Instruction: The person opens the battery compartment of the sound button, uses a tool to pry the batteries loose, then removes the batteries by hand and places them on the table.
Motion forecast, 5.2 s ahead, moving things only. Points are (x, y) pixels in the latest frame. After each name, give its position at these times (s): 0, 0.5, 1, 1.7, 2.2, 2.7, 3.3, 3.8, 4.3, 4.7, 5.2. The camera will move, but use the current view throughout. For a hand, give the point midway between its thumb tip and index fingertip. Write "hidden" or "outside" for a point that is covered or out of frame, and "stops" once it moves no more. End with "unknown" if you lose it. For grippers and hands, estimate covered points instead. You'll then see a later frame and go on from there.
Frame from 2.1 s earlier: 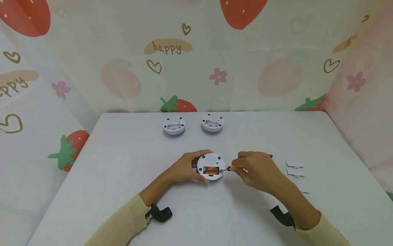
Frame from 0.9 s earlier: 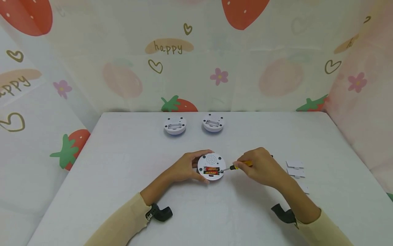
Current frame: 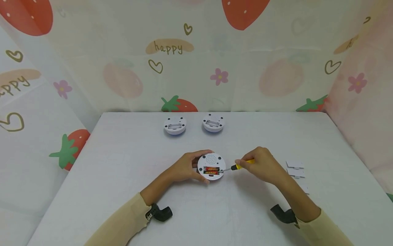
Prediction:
yellow-handled screwdriver: (238, 166) (239, 164) (230, 177) (214, 199) (218, 202) stops
red and black battery: (212, 168) (211, 168) (211, 168) (211, 168) (212, 168) (211, 168) (210, 169) (211, 169) (212, 170) (220, 169) (238, 173)
right hand: (232, 162) (232, 161) (226, 174) (214, 194) (218, 198) (218, 191) (214, 165) (213, 165) (214, 165) (222, 166) (240, 170)

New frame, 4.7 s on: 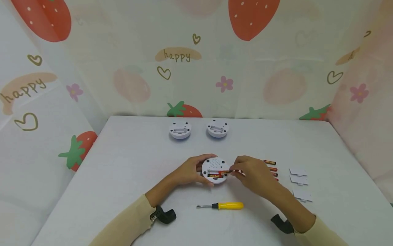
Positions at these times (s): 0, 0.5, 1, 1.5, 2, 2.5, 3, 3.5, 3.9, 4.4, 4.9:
red and black battery: (225, 172) (243, 176) (259, 183) (265, 185) (269, 185) stops
right hand: (226, 171) (244, 175) (258, 181) (265, 183) (269, 182) (269, 183) (262, 179) (237, 173) (221, 172) (215, 173) (215, 173)

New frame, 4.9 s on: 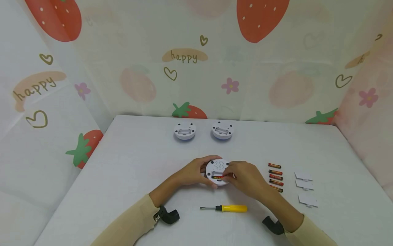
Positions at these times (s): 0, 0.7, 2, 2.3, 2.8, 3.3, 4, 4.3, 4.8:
red and black battery: (219, 178) (218, 177) (238, 181) (247, 184) (259, 189) (267, 194) (275, 195) stops
right hand: (220, 174) (219, 174) (238, 180) (247, 184) (259, 188) (267, 192) (274, 194) stops

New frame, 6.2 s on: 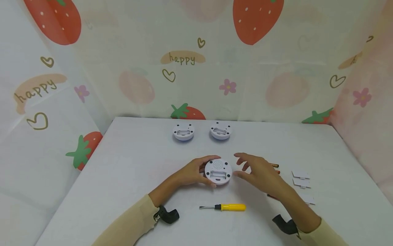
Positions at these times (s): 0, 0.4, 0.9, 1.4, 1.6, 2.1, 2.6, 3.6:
white round sound button: (218, 172) (218, 171) (219, 170) (219, 168) (221, 167) (236, 153) (250, 138) (257, 135)
left hand: (215, 167) (214, 167) (214, 166) (212, 164) (213, 163) (226, 150) (240, 137) (250, 136)
right hand: (230, 163) (221, 164) (220, 168) (220, 167) (222, 165) (236, 152) (250, 138) (256, 134)

